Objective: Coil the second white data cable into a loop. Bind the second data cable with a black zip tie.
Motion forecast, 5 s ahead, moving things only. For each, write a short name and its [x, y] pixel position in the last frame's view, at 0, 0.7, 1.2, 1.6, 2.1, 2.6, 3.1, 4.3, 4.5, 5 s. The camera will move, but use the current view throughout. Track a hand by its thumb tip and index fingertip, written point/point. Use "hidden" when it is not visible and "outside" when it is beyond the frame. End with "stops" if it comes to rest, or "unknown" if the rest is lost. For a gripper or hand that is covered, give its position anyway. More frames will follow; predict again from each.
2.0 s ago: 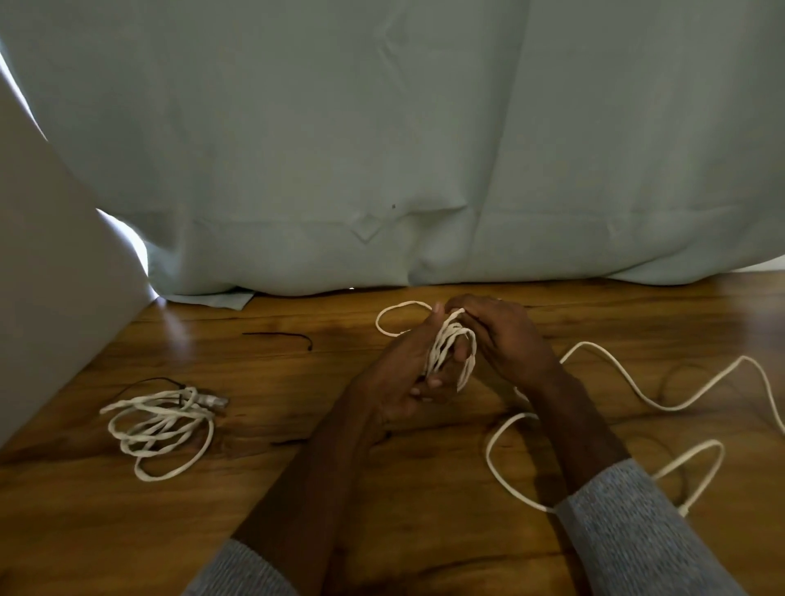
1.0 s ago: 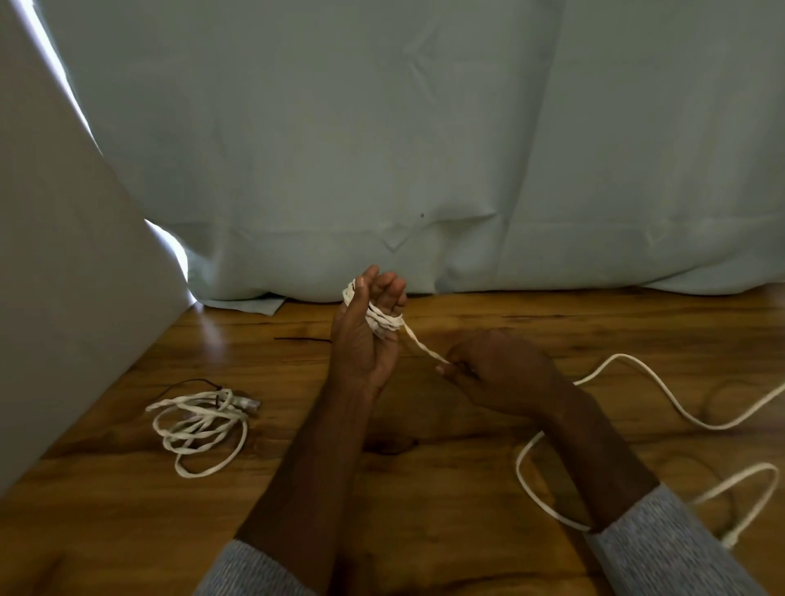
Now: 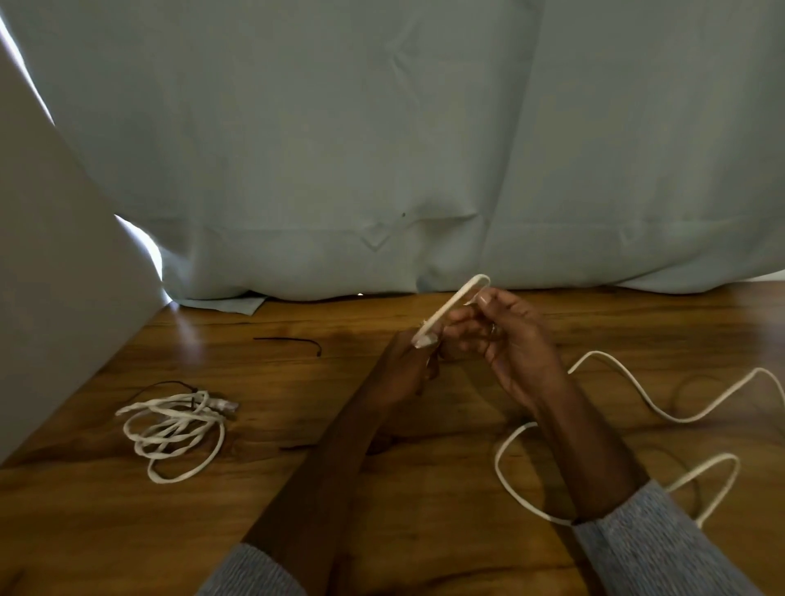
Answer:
white data cable: [444, 313] [455, 346] [445, 344] [399, 310] [371, 316] [400, 318] [432, 360] [324, 387] [321, 384] [372, 346]
black zip tie: [304, 449] [304, 449] [304, 449] [304, 449] [304, 449] hidden hidden [303, 456] [314, 460] [417, 322]
left hand: [435, 328]/[445, 351] [438, 316]/[439, 360] [420, 302]/[460, 339] [366, 281]/[420, 277] [369, 285]/[383, 280] [420, 315]/[433, 345] [451, 346]/[433, 379] [304, 342]/[317, 366] [298, 342]/[311, 368] [346, 316]/[358, 334]
right hand: [477, 297]/[459, 299] [483, 307]/[467, 301] [460, 304]/[450, 316] [441, 353]/[411, 330] [422, 400]/[394, 394] [450, 310]/[417, 357] [437, 316]/[421, 324] [336, 453]/[340, 439] [342, 441]/[338, 435] [424, 336]/[423, 339]

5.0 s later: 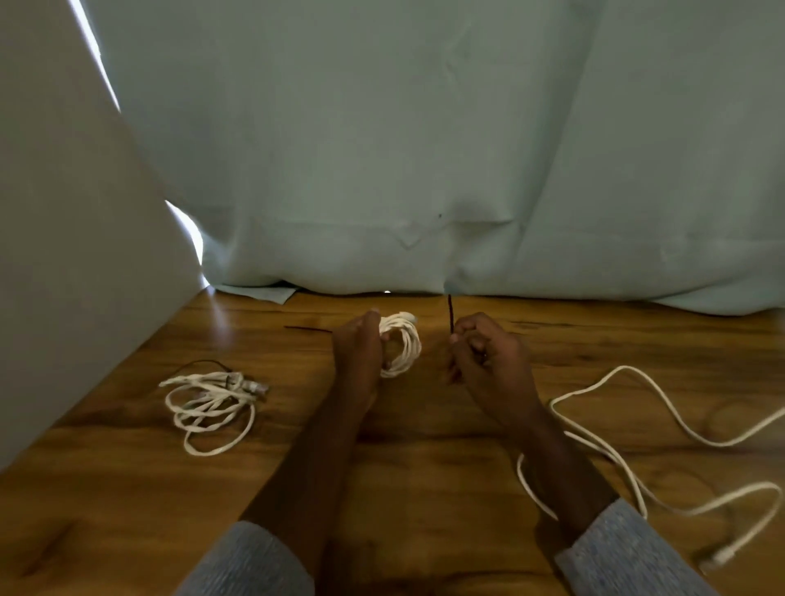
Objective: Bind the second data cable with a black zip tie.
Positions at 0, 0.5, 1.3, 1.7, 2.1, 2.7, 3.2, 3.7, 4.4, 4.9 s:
white data cable: [400, 343] [415, 351] [424, 359] [418, 350] [411, 347] [409, 346] [404, 343] [401, 341] [394, 330] [414, 333]
black zip tie: [451, 322] [439, 350] [447, 323] [428, 324] [424, 324] [421, 330] [417, 328] [421, 326] [418, 336] [412, 343]
left hand: [376, 312]/[387, 330] [394, 318]/[408, 343] [426, 323]/[436, 322] [411, 315]/[417, 326] [400, 312]/[410, 321] [397, 316]/[408, 317] [389, 311]/[402, 312] [387, 311]/[397, 310] [360, 303]/[385, 304] [388, 316]/[400, 318]
right hand: [454, 337]/[453, 340] [434, 344]/[443, 334] [460, 330]/[455, 330] [459, 334]/[448, 333] [460, 337]/[448, 336] [437, 359]/[436, 352] [435, 359]/[437, 349] [446, 349]/[445, 340] [431, 348]/[426, 361] [425, 353]/[417, 369]

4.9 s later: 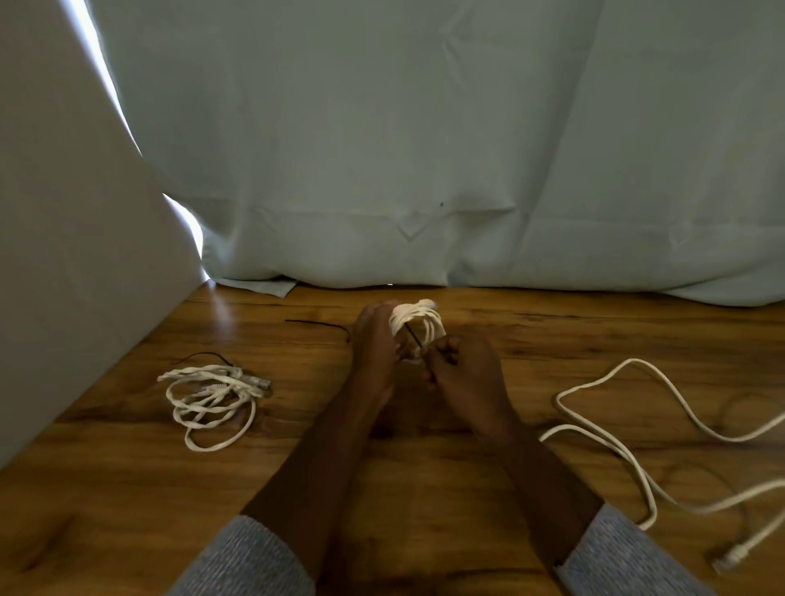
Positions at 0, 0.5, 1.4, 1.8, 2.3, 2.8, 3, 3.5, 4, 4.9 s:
white data cable: [417, 326] [412, 332] [436, 356] [446, 375] [445, 370] [454, 372] [453, 367] [430, 353] [430, 338] [400, 332]
black zip tie: [415, 337] [413, 328] [446, 336] [452, 347] [461, 346] [459, 351] [457, 347] [438, 333] [429, 326] [420, 317]
left hand: [390, 309]/[402, 311] [390, 307]/[409, 310] [443, 316]/[456, 318] [444, 328]/[462, 344] [456, 332]/[456, 340] [458, 330]/[467, 337] [455, 328]/[464, 334] [434, 314]/[437, 321] [425, 310]/[431, 313] [387, 298]/[395, 302]
right hand: [428, 347]/[421, 363] [430, 343]/[427, 325] [448, 327]/[452, 310] [451, 325]/[454, 310] [460, 324]/[460, 311] [465, 328]/[467, 307] [474, 322]/[474, 310] [442, 343]/[448, 338] [428, 341]/[419, 339] [447, 335]/[444, 333]

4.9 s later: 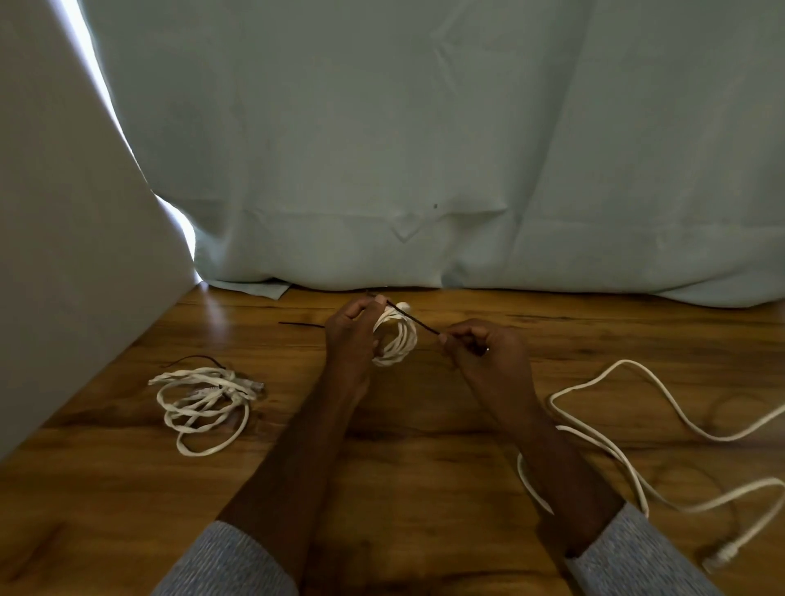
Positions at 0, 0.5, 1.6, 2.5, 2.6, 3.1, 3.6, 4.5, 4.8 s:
white data cable: [395, 334] [387, 342] [411, 341] [408, 337] [396, 332] [424, 331] [401, 340] [438, 370] [440, 359]
black zip tie: [415, 320] [443, 315] [412, 319] [480, 314] [464, 334] [435, 337] [406, 327] [444, 348] [458, 337]
left hand: [382, 300]/[389, 304] [360, 295]/[388, 311] [390, 296]/[415, 307] [381, 298]/[405, 306] [362, 299]/[391, 306] [407, 312]/[418, 320] [387, 310]/[403, 309] [444, 325]/[449, 349] [452, 322]/[447, 326]
right hand: [442, 337]/[438, 335] [466, 319]/[467, 309] [438, 346]/[440, 342] [494, 303]/[500, 304] [475, 309]/[482, 310] [439, 340]/[443, 336] [429, 353]/[426, 334] [450, 327]/[442, 319] [462, 319]/[460, 317]

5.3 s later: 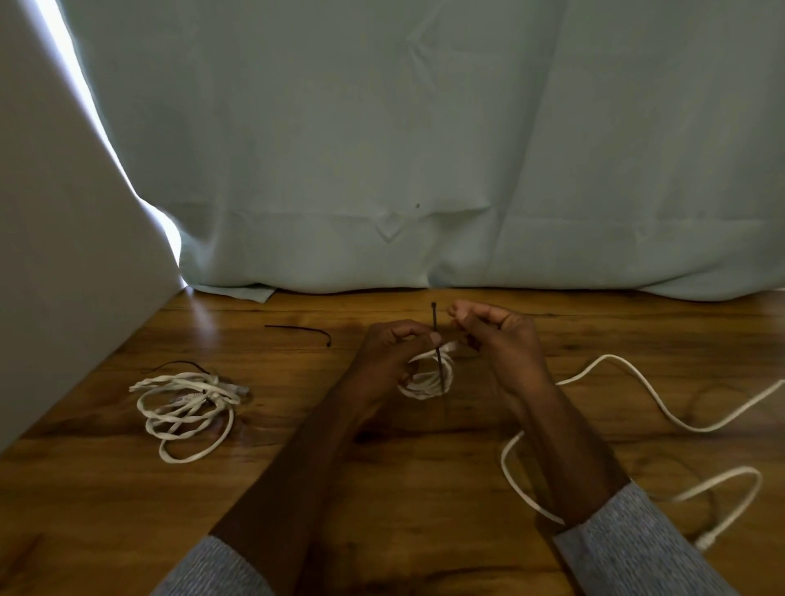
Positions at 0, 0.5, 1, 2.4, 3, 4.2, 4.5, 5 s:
white data cable: [428, 372] [409, 356] [407, 351] [391, 374] [394, 370] [395, 397] [383, 387] [391, 382]
black zip tie: [438, 349] [423, 349] [420, 345] [410, 387] [412, 373] [392, 384] [382, 379] [391, 331]
left hand: [436, 336]/[443, 341] [419, 328]/[424, 334] [415, 320]/[420, 325] [379, 326]/[399, 344] [400, 332]/[402, 351] [397, 351]/[391, 364] [387, 353]/[376, 360] [395, 343]/[402, 358]
right hand: [457, 314]/[455, 304] [441, 315]/[436, 339] [415, 359]/[418, 371] [393, 363]/[389, 348] [403, 359]/[400, 356] [394, 367]/[387, 363] [383, 365]/[379, 361] [401, 355]/[397, 342]

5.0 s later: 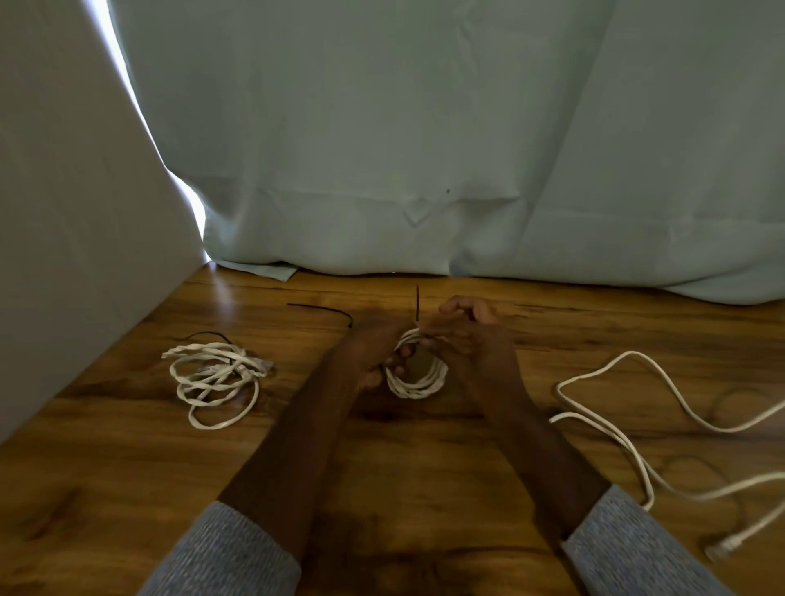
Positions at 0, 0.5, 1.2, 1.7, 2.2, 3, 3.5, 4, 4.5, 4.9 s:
white data cable: [415, 365] [424, 376] [432, 368] [437, 366] [437, 366] [434, 370] stops
black zip tie: [417, 315] [446, 327] [458, 324] [459, 328] [450, 338] [447, 341] stops
left hand: [419, 327]/[427, 341] [440, 331]/[442, 354] [447, 330]/[451, 333] [450, 330]/[455, 337] [450, 328]/[457, 333] [449, 330]/[455, 336] [445, 332]/[448, 343] stops
right hand: [427, 339]/[424, 325] [437, 329]/[437, 322] [456, 316]/[448, 316] [471, 308]/[474, 296] [461, 323]/[458, 307] [459, 327]/[456, 312] [458, 331]/[454, 317] [454, 334]/[452, 318] stops

